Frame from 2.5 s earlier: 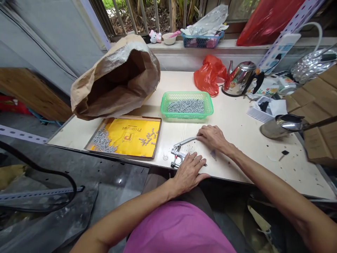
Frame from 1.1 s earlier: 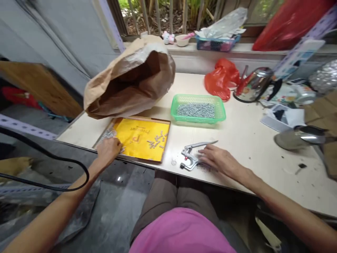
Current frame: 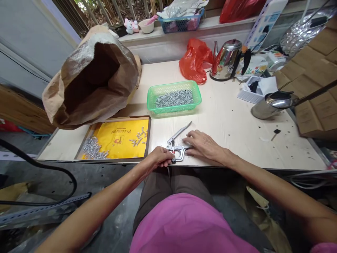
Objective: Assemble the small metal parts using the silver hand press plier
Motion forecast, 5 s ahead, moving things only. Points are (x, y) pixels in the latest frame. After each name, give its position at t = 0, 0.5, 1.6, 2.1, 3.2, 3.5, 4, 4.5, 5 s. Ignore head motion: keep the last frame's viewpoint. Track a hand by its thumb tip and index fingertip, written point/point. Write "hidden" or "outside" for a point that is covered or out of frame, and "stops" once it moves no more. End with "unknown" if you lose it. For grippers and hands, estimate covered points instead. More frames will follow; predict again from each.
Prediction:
silver hand press plier: (179, 147) (179, 148) (186, 140) (173, 145) (173, 148) (174, 149) (174, 152) stops
small metal pin: hidden hidden hidden hidden hidden hidden (91, 154) (85, 158) (82, 153)
left hand: (176, 157)/(172, 160) (176, 157)/(171, 163) (185, 144)/(185, 139) (197, 161)/(197, 150) (96, 147)/(95, 151) (91, 148)/(90, 151) (92, 150)/(92, 149) (82, 156)/(86, 155) (82, 152)/(87, 152)
right hand: (187, 151)/(185, 141) (188, 150)/(185, 134) (189, 144)/(190, 137) (189, 128)/(189, 129) (180, 124)/(176, 118) (190, 151)/(188, 150) (131, 149)/(130, 149) (77, 159)/(90, 158) (99, 154)/(96, 150)

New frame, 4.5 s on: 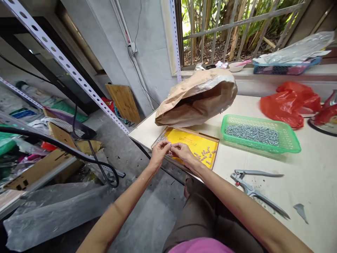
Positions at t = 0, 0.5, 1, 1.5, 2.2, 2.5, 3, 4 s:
silver hand press plier: (252, 187) (252, 187) (250, 180) (250, 180) (246, 180) (247, 181) (260, 187) (251, 187)
small metal pin: (171, 146) (173, 142) (240, 179) (238, 179) (240, 184) hidden hidden hidden
left hand: (172, 144)/(170, 144) (176, 142)/(174, 143) (239, 178)/(238, 181) (238, 181)/(236, 184) (242, 186)/(235, 187) (248, 185)/(242, 180) (263, 192)/(261, 183) outside/(282, 237)
right hand: (168, 145)/(171, 148) (179, 148)/(177, 144) (285, 204)/(274, 193) (286, 203)/(276, 203) (268, 198)/(262, 168) (267, 196)/(264, 178) (273, 195)/(272, 190) (231, 185)/(233, 189)

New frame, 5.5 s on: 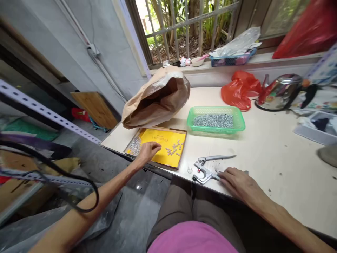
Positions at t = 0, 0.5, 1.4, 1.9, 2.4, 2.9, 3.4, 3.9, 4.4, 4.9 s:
silver hand press plier: (207, 170) (210, 167) (208, 167) (209, 166) (218, 167) (218, 169) (206, 162) (210, 166) (205, 170) (207, 168)
small metal pin: (160, 148) (201, 169) (202, 172) (201, 171) hidden hidden hidden hidden hidden hidden
left hand: (162, 148)/(163, 149) (203, 170)/(197, 175) (208, 176)/(197, 175) (207, 176)/(197, 176) (220, 175)/(223, 163) (219, 172)/(216, 169) (229, 183)/(231, 176) (233, 197)/(232, 181) (151, 150)/(151, 152) (143, 146)/(144, 147)
right hand: (223, 180)/(220, 178) (222, 178)/(221, 178) (224, 182)/(219, 154) (226, 179)/(221, 162) (226, 178)/(223, 158) (222, 171)/(224, 171) (228, 152)/(227, 153) (198, 169)/(197, 173) (194, 167)/(192, 169) (221, 126)/(219, 118)

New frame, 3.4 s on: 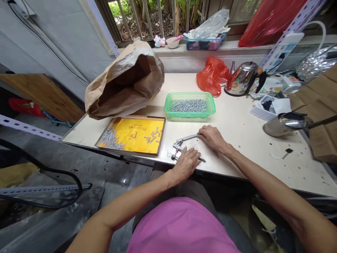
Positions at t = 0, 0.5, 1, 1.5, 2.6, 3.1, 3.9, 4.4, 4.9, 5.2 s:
silver hand press plier: (182, 148) (185, 151) (181, 155) (182, 152) (186, 150) (186, 150) (185, 150) (185, 149) (185, 150) (194, 146)
left hand: (200, 162)/(202, 157) (203, 173)/(203, 160) (124, 143)/(126, 146) (116, 140)/(117, 141) (180, 154)/(177, 158) (182, 156)/(176, 161) (183, 158)/(176, 162) (183, 158)/(177, 162) (180, 154)/(178, 157) (194, 154)/(196, 141)
right hand: (199, 136)/(199, 137) (174, 156)/(173, 159) (169, 154)/(168, 156) (193, 113)/(191, 105) (200, 153)/(199, 155) (201, 152)/(199, 154) (201, 158)/(193, 134) (200, 157)/(194, 137) (201, 156)/(196, 141) (200, 154)/(196, 141)

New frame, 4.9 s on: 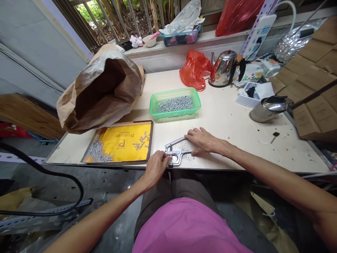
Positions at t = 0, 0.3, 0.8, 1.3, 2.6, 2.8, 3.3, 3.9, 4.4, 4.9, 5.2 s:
silver hand press plier: (177, 150) (185, 145) (185, 145) (173, 149) (175, 155) (175, 155) (176, 150) stops
small metal pin: hidden hidden hidden hidden hidden (109, 154) (165, 157) (167, 158) stops
left hand: (171, 157)/(169, 160) (186, 154)/(185, 140) (185, 146)/(183, 147) (195, 162)/(197, 155) (110, 160)/(112, 163) (112, 156)/(113, 157) (166, 157)/(164, 161) (172, 157)/(166, 160) (170, 160)/(166, 162) (174, 162)/(164, 164) (172, 160)/(163, 166)
right hand: (192, 155)/(186, 140) (192, 153)/(186, 140) (188, 145)/(189, 145) (188, 133)/(189, 134) (184, 141)/(182, 137) (189, 151)/(187, 147) (189, 154)/(189, 156) (190, 153)/(190, 156) (191, 153)/(190, 155) (188, 160)/(181, 135) (188, 157)/(184, 140)

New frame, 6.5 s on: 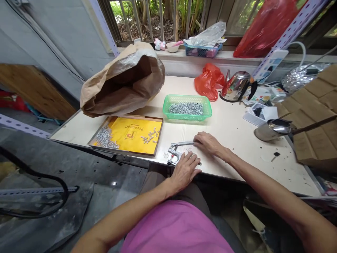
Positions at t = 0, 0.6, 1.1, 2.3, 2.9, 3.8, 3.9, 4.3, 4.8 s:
silver hand press plier: (178, 152) (181, 158) (181, 159) (183, 152) (182, 151) (183, 152) (186, 151) (193, 150) (192, 150)
left hand: (201, 172)/(202, 162) (205, 185)/(200, 174) (115, 144)/(115, 146) (176, 156)/(174, 160) (175, 158)/(172, 161) (178, 155)/(175, 157) (185, 157)/(184, 150) (192, 157)/(193, 146) (192, 154)/(191, 150)
right hand: (196, 142)/(197, 141) (168, 159)/(170, 162) unknown

